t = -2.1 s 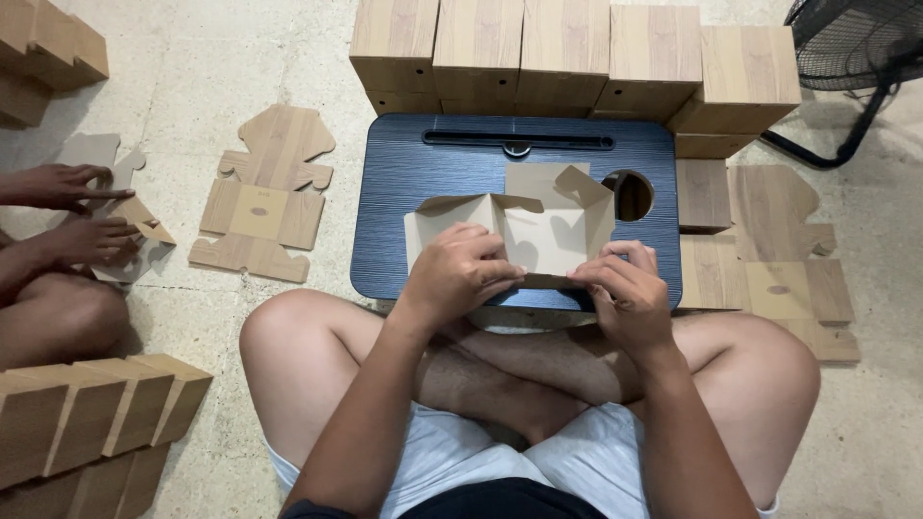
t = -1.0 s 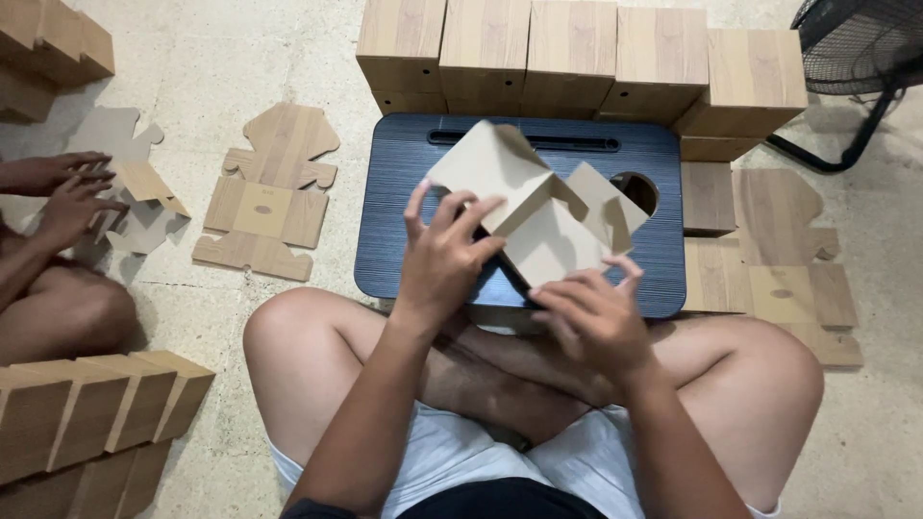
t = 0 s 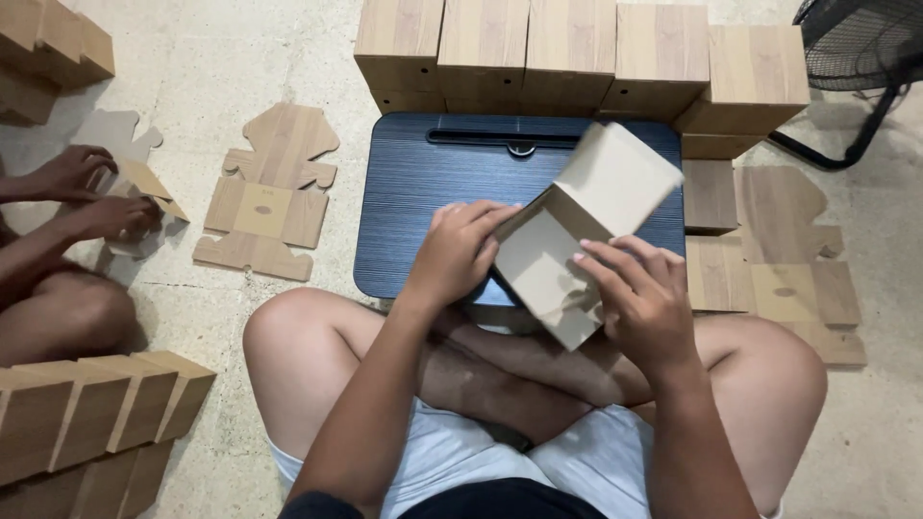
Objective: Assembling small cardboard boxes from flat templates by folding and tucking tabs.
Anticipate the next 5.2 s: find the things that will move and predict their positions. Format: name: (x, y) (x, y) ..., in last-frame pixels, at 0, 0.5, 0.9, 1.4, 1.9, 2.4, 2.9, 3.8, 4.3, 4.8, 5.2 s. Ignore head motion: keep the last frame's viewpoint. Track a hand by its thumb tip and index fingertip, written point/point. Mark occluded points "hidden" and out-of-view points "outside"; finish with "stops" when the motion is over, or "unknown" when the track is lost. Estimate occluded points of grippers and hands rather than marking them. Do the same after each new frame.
small wood-patterned cardboard box: (577, 238) (575, 260) (575, 253) (572, 253) (572, 245) (576, 232) (588, 228) stops
left hand: (494, 235)/(518, 208) (520, 293)/(530, 262) (494, 280)/(494, 273) (470, 274)/(471, 272) (464, 278)/(469, 274) (483, 279)/(479, 273) (511, 250)/(503, 253) (524, 269)/(520, 264) (533, 272)/(525, 268) (519, 263)/(515, 259) (518, 259)/(518, 257)
right hand: (598, 270)/(574, 257) (568, 277)/(561, 272) (565, 294)/(558, 276) (541, 344)/(566, 325) (561, 306)/(556, 301) (565, 284)/(556, 274) (580, 275)/(566, 261) (579, 277)/(561, 265) (577, 279)/(560, 268) (562, 319)/(575, 274) (586, 289)/(582, 298)

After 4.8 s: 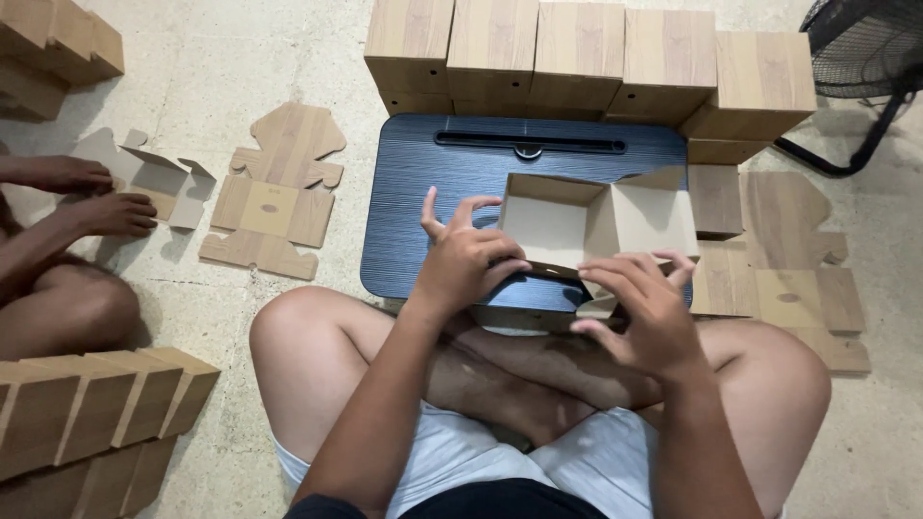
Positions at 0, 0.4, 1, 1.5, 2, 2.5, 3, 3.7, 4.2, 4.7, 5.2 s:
small wood-patterned cardboard box: (594, 228) (597, 226) (600, 237) (604, 237) (606, 237) (607, 239) (607, 239) (580, 212) (552, 235) (576, 289) (573, 300)
left hand: (525, 265)/(520, 261) (524, 261)/(524, 259) (540, 272)/(535, 267) (541, 272)/(536, 268) (540, 272)/(536, 268) (542, 273)/(536, 269) (541, 271)/(535, 268) (576, 272)/(532, 223) (544, 287)/(508, 187) (542, 340)/(548, 219) (545, 352)/(559, 236)
right hand: (567, 321)/(581, 276) (592, 291)/(588, 300) (582, 267)/(585, 267) (571, 267)/(569, 266) (585, 266)/(574, 282) (579, 266)/(571, 279) (575, 274)/(569, 280) (592, 248)/(594, 253) (626, 272)/(649, 252) (632, 316)/(625, 276) (635, 326)/(611, 290)

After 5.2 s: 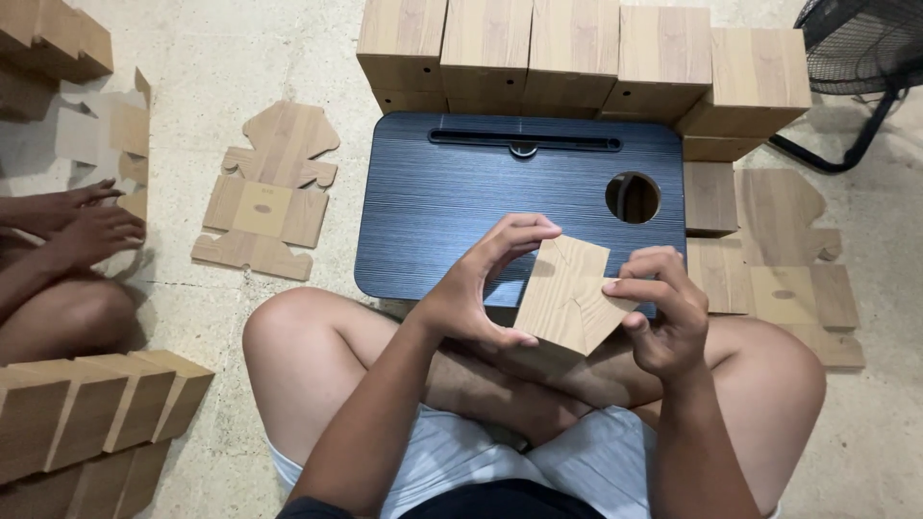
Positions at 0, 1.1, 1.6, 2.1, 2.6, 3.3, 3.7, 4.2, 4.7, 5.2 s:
small wood-patterned cardboard box: (568, 300) (556, 310) (550, 283) (578, 291) (551, 269) (547, 271) (555, 275) stops
left hand: (541, 352)/(554, 235) (541, 334)/(559, 236) (509, 215)/(543, 238) (579, 367)/(586, 245) (555, 332)/(543, 206) (560, 333)/(548, 210) (561, 339)/(556, 215) (564, 341)/(557, 219) (567, 341)/(559, 219) (561, 338)/(551, 212)
right hand: (630, 326)/(607, 289) (609, 332)/(598, 251) (541, 347)/(584, 240) (595, 280)/(596, 240) (586, 333)/(593, 253) (576, 300)/(558, 274) (579, 284)/(578, 285) (587, 281)/(577, 279) (599, 277)/(591, 284) (595, 301)/(584, 278)

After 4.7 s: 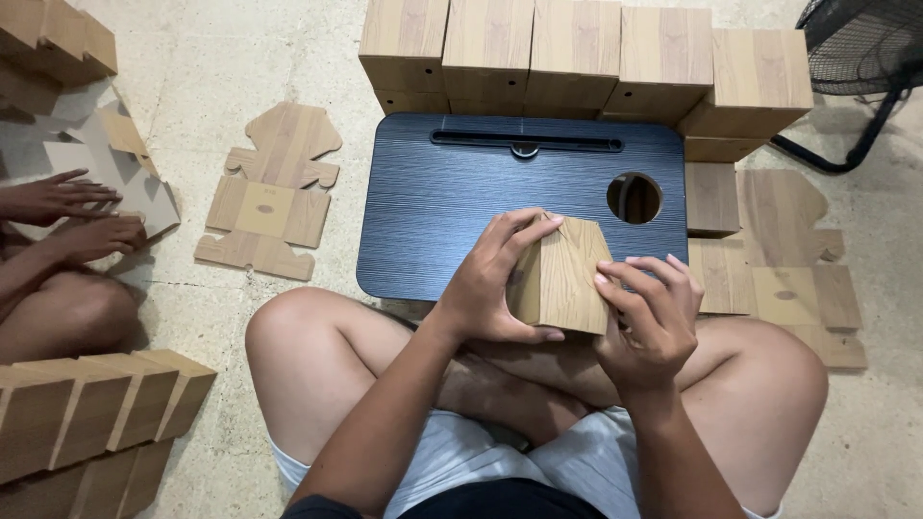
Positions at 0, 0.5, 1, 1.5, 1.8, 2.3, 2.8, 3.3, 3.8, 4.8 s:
left hand: (567, 340)/(559, 219) (561, 337)/(551, 212) (561, 343)/(556, 210) (550, 291)/(538, 196) (553, 288)/(533, 204) (552, 282)/(540, 203) (546, 279)/(539, 205) (546, 282)/(543, 205) (551, 286)/(545, 205) (560, 287)/(551, 207)
right hand: (599, 277)/(590, 284) (595, 301)/(583, 278) (625, 308)/(618, 220) (604, 317)/(615, 223) (606, 289)/(606, 221) (610, 281)/(613, 216) (612, 281)/(610, 215) (616, 284)/(616, 215) (628, 293)/(619, 218) (624, 283)/(624, 221)

